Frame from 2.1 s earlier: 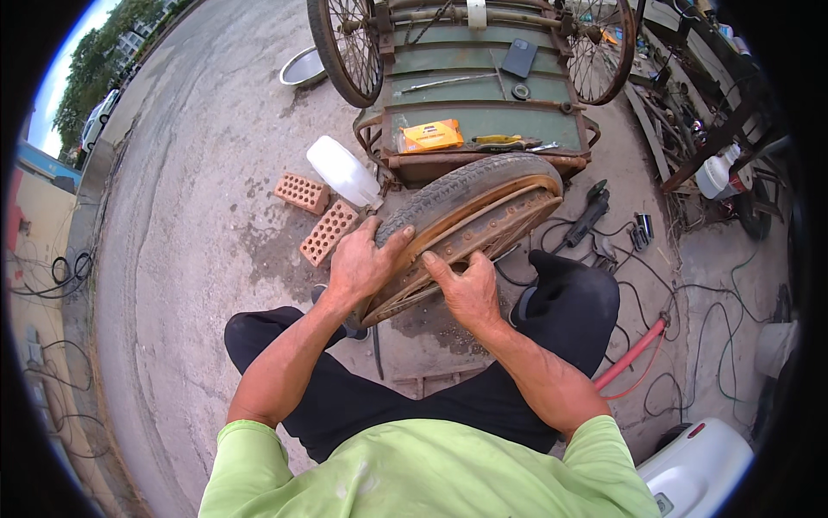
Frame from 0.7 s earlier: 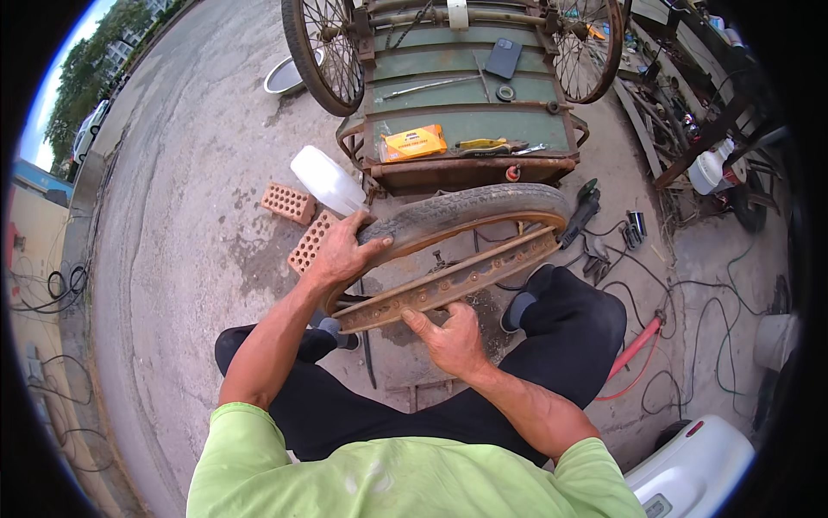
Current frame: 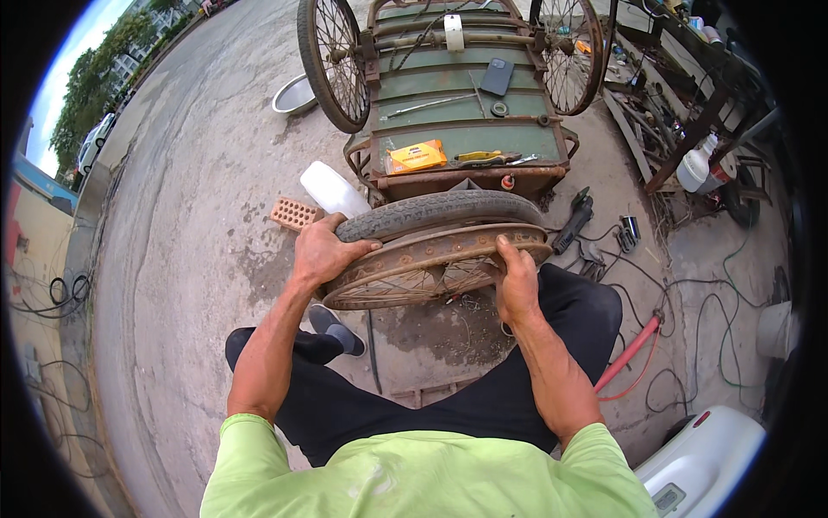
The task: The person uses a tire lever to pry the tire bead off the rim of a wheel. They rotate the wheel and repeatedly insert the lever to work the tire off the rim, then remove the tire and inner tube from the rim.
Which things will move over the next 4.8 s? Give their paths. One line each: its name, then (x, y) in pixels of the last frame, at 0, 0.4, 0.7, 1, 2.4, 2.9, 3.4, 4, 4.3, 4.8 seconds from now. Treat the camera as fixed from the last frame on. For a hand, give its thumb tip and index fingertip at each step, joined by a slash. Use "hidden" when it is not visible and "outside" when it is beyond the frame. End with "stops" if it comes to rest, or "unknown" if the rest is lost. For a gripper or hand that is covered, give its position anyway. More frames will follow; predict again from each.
rusty spoked wheel rim: (437, 265) (427, 268) (419, 269) (416, 264) (434, 275) (408, 271) (417, 265) (429, 263) (424, 257) (458, 244)
worn black rubber tire: (437, 218) (431, 217) (432, 215) (430, 221) (423, 215) (407, 209) (432, 216) (395, 225) (397, 228) (381, 228)
left hand: (374, 246)/(348, 228) (400, 239)/(362, 224) (417, 230)/(382, 212) (395, 226)/(369, 215) (340, 270)/(328, 254) (366, 234)/(339, 216) (379, 237)/(359, 210) (317, 239)/(301, 233) (321, 254)/(301, 235) (310, 257)/(297, 248)
right hand: (500, 239)/(489, 240) (514, 254)/(513, 263) (417, 273)/(429, 237) (391, 280)/(409, 245) (449, 288)/(465, 245) (451, 272)/(458, 239) (431, 269)/(441, 240) (485, 262)/(501, 244) (482, 253)/(494, 233) (519, 236)/(532, 214)

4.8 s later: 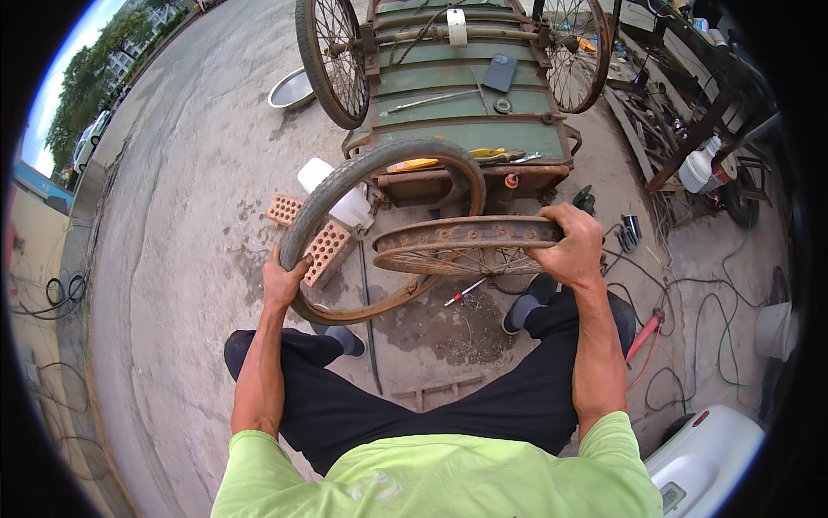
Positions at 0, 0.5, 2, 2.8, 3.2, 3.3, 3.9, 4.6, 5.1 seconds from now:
rusty spoked wheel rim: (466, 246) (473, 263) (501, 263) (504, 255) stops
worn black rubber tire: (382, 227) (333, 200) (666, 307) stops
left hand: (309, 258)/(296, 248) (250, 211)/(239, 205) (490, 236)/(489, 204) (443, 287)/(434, 250) (440, 285)/(433, 249) (443, 286)/(433, 251) stops
right hand: (528, 239)/(542, 217) (504, 251)/(512, 229) (467, 268)/(471, 245) (452, 273)/(457, 250) stops

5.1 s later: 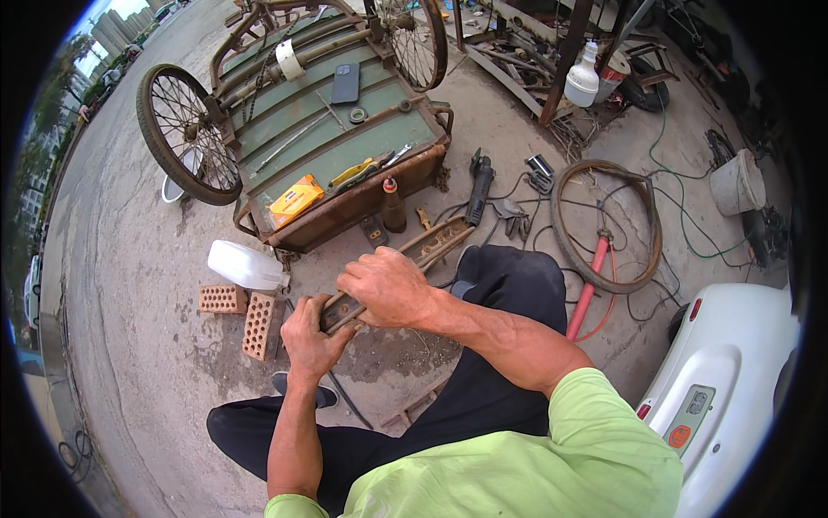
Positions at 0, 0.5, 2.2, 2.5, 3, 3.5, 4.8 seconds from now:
rusty spoked wheel rim: (397, 269) (396, 269) (316, 323) (305, 330) (293, 325) (277, 336) (292, 326)
left hand: (357, 325)/(329, 298) (355, 325)/(329, 298) (334, 301)/(339, 281) (336, 316)/(334, 275) (261, 332)/(265, 327) (246, 331)/(261, 320) (240, 287)/(262, 279)
right hand: (358, 307)/(352, 289) (359, 306)/(352, 288) (370, 324)/(369, 289) (347, 328)/(346, 294) (345, 332)/(338, 295) (323, 330)/(339, 322) (329, 345)/(352, 340)

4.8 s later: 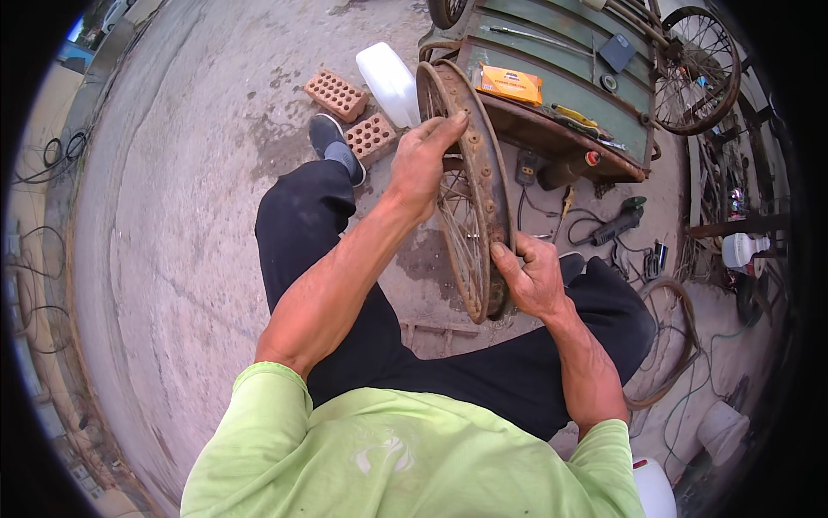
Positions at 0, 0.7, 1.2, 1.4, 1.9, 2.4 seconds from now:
rusty spoked wheel rim: (466, 194) (468, 196) (475, 196) (478, 197) (476, 203) (485, 218)
left hand: (459, 111)/(470, 123) (464, 140)/(468, 153) (468, 148)/(463, 156) (477, 152)/(471, 158) (466, 158)/(469, 165) (488, 165)/(489, 172)
right hand: (489, 247)/(497, 255) (472, 260)/(477, 260) (500, 266)/(501, 242) (489, 266)/(501, 261) (473, 282)/(494, 278) (467, 284)/(495, 285)

